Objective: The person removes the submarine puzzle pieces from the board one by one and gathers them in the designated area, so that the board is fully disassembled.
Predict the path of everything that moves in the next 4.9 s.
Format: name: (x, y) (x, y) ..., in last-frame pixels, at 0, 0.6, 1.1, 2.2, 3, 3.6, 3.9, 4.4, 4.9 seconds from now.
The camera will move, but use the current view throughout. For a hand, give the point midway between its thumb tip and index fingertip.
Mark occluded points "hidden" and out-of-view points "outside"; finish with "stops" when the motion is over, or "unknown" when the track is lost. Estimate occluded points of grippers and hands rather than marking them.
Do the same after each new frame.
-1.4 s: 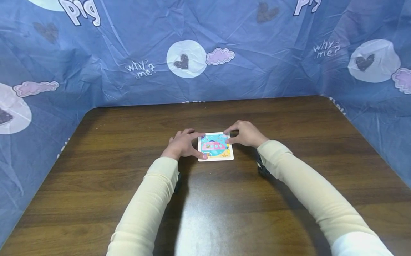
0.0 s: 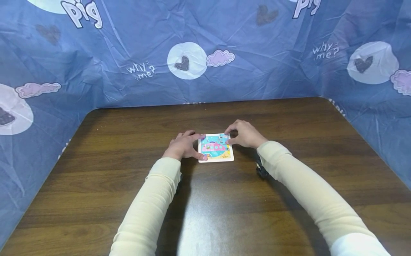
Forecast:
light blue corner puzzle piece: (224, 138) (233, 133) (237, 129) stops
right hand: (223, 138) (231, 133) (236, 129) (236, 127) (228, 139) (222, 146) stops

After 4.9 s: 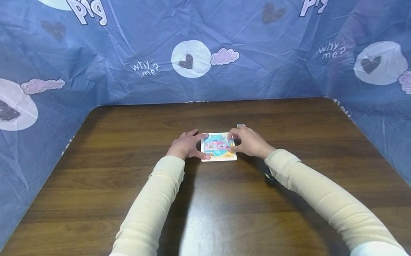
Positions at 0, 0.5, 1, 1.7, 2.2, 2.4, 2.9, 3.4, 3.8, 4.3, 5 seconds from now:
pink and blue puzzle piece: (228, 145) (228, 143) (228, 143) (237, 137) (249, 129) (252, 127) stops
right hand: (227, 145) (227, 144) (228, 143) (235, 136) (247, 129) (250, 128) (253, 127) (253, 127) (252, 127) (250, 128) (236, 140)

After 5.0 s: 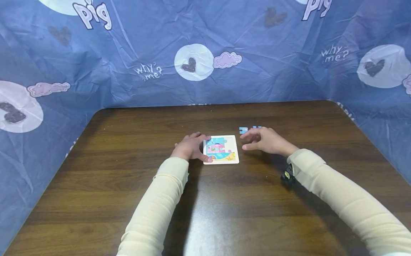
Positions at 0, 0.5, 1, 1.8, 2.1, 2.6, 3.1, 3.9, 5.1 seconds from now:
yellow corner puzzle piece: (231, 156) (231, 156) (231, 156) (231, 155) (231, 156) (231, 156) (231, 154) (252, 140) (272, 129)
right hand: (239, 143) (230, 150) (227, 154) (228, 154) (228, 155) (229, 157) (230, 155) (249, 141) (267, 129)

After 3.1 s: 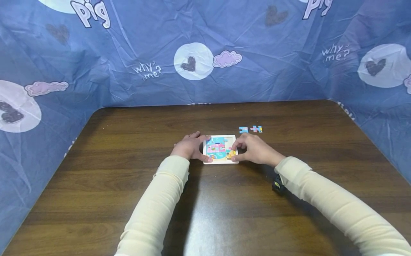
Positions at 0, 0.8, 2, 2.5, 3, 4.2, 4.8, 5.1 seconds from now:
yellow corner puzzle piece: (231, 154) (252, 140) (272, 128) stops
right hand: (230, 155) (249, 140) (267, 129) (267, 130) (264, 129) (230, 138) (221, 144) (221, 145)

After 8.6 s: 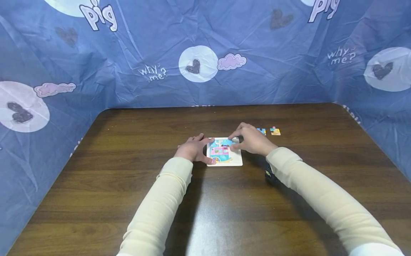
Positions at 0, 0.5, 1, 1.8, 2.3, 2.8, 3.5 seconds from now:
blue edge puzzle piece: (227, 143) (242, 139) (250, 143) (250, 144) hidden hidden hidden
right hand: (227, 144) (241, 140) (248, 143) (247, 143) (238, 140) (228, 146) (223, 151)

